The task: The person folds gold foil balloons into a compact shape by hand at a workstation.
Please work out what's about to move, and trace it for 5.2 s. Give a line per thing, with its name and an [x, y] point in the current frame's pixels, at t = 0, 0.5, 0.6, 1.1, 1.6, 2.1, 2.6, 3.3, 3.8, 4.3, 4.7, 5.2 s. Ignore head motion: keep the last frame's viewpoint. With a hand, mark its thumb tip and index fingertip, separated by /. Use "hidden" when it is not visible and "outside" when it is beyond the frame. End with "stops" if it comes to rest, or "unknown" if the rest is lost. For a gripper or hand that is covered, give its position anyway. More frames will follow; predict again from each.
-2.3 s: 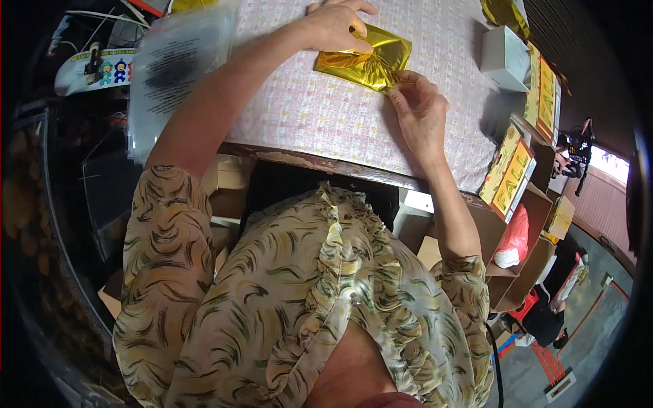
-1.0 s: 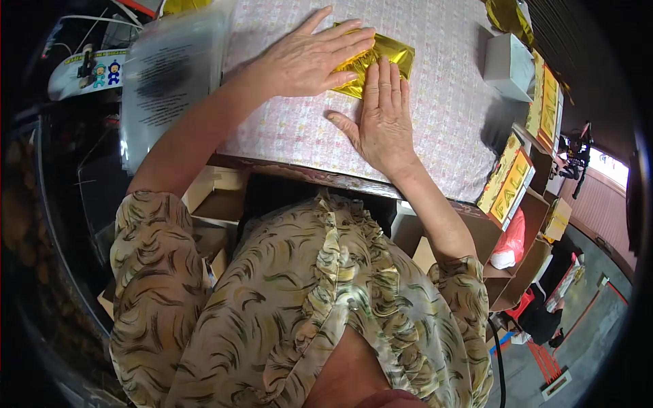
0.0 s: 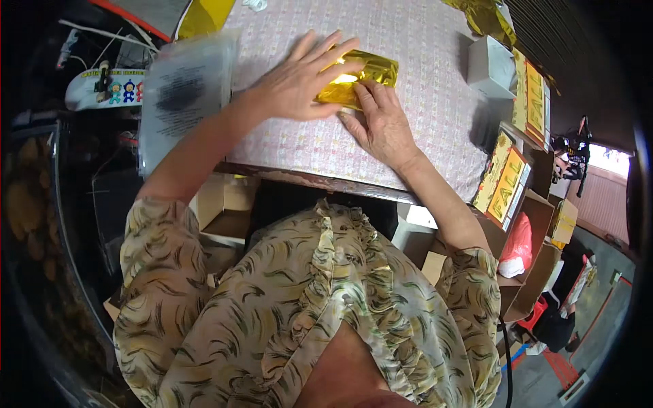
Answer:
folded gold foil balloon: [359, 80] [364, 80] [351, 83] [381, 105] [376, 124] [381, 122] [458, 156] [530, 210] [537, 216] [512, 191] [463, 76] [446, 75]
FALL printed packaging card: [532, 97] [532, 97] [532, 97] [532, 97] [532, 97] [532, 97] [532, 97] [533, 105] [547, 112] [428, 54] [394, 83] [394, 83]
left hand: [338, 95]/[357, 64] [335, 82]/[343, 78] [340, 75]/[350, 56] [361, 87]/[372, 83] [360, 109]/[369, 101] [365, 107]/[374, 99] [452, 108]/[462, 134] [519, 130]/[520, 130] [547, 138]/[546, 136] [392, 92]/[404, 87] outside outside
right hand: [345, 116]/[359, 84] [357, 96]/[358, 82] [366, 91]/[364, 88] [402, 112]/[395, 111] [428, 103]/[420, 98] [418, 146]/[417, 134] [475, 181]/[477, 173] [527, 235]/[530, 228] [532, 238]/[536, 227] [515, 209]/[517, 187] [480, 102]/[472, 85] [461, 89]/[454, 76]

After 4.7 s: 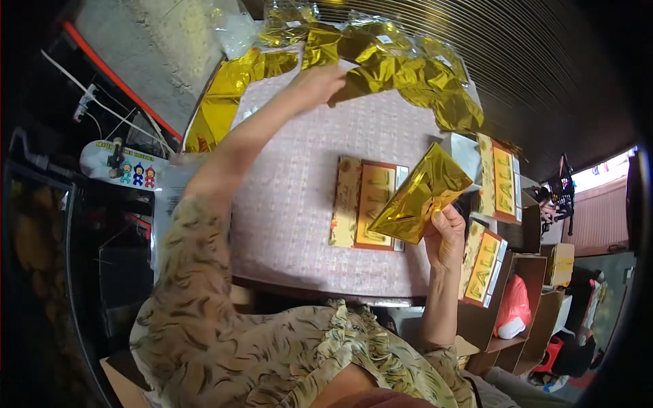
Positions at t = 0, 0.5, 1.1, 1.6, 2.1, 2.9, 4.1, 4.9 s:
folded gold foil balloon: [422, 194] [411, 191] [411, 194] [410, 196] [407, 197] [401, 199] [400, 199] [408, 195]
gold foil letter A balloon: [359, 66] [351, 90] [351, 90] [351, 90] [351, 90] [351, 90] [351, 90] [354, 85]
left hand: [345, 90]/[342, 82] [295, 31]/[282, 39] outside/[288, 1] [276, 4]/[274, 3] unknown
right hand: [437, 215]/[431, 199] [423, 203]/[418, 189] [417, 201]/[417, 190] [416, 202]/[417, 191] unknown

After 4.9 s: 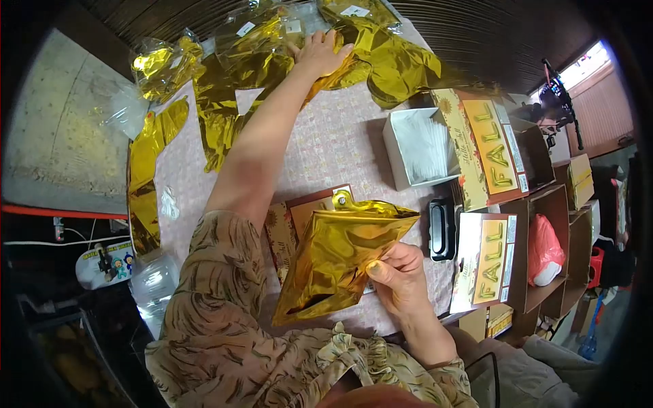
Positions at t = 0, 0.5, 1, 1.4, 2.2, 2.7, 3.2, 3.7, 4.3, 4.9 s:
folded gold foil balloon: [337, 257] [343, 252] [343, 247] [341, 247] [378, 227] [377, 237] [376, 235] [378, 220] [296, 340] [258, 371]
gold foil letter A balloon: [255, 100] [252, 104] [268, 111] [268, 111] [244, 113] stops
left hand: [350, 46]/[331, 29] [347, 73]/[331, 54] [265, 54]/[260, 53] [262, 32]/[260, 34] [393, 49]/[390, 37] [379, 28]/[372, 25] outside outside [185, 359]/[182, 318] [264, 382]/[256, 352]
right hand: [370, 269]/[364, 253] [374, 263]/[366, 251] [373, 257]/[367, 248] [373, 257]/[366, 248] [408, 252]/[405, 242] [412, 257]/[404, 244] [408, 261]/[403, 243] [406, 253]/[402, 236] [343, 352]/[337, 343] [294, 368]/[290, 361]

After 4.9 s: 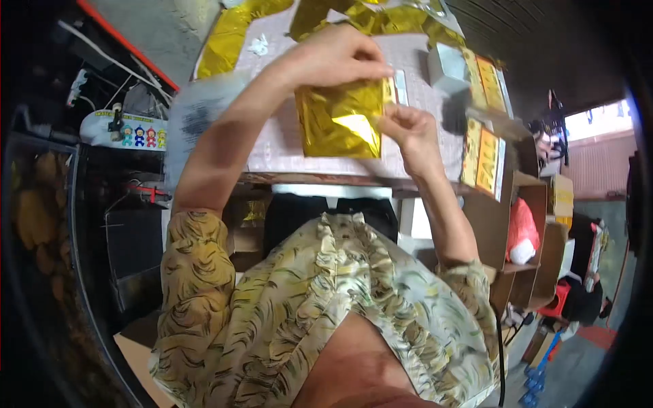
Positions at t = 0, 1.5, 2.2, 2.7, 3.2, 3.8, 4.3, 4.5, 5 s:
folded gold foil balloon: [342, 117] [478, 138] [377, 105] [370, 105] [363, 110] [362, 107] [403, 98] [437, 110] [445, 133]
FALL printed packaging card: [388, 92] [381, 99] [349, 91] [356, 99] [353, 107] [341, 104] [330, 110] [331, 113] [332, 116]
left hand: [386, 73]/[377, 66] [352, 99]/[370, 98] [314, 75]/[320, 85] [314, 81]/[331, 82] [339, 112]/[345, 106] [318, 98]/[330, 99] [296, 82]/[316, 91] [300, 83]/[317, 92] [311, 101]/[302, 89]
right hand: [374, 121]/[371, 117] [484, 163]/[480, 150] [408, 121]/[401, 116] [399, 116]/[396, 109] [392, 118]/[389, 115] [389, 119]/[387, 111] [411, 122]/[403, 116] [429, 119]/[418, 124] [425, 128]/[415, 131]

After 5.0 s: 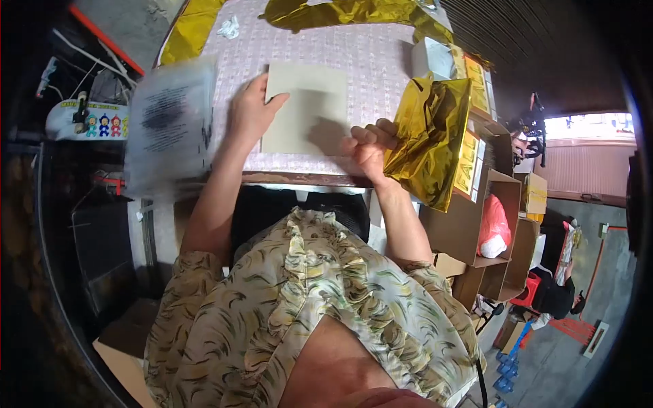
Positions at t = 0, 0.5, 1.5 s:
folded gold foil balloon: [431, 139] [344, 117] [324, 133]
FALL printed packaging card: [304, 109] [304, 95] hidden
left hand: [282, 92]/[273, 78] [326, 125]/[320, 71] [364, 91]/[355, 83]
right hand: [408, 131]/[397, 134] [373, 131]/[373, 120] [354, 139]/[351, 135]

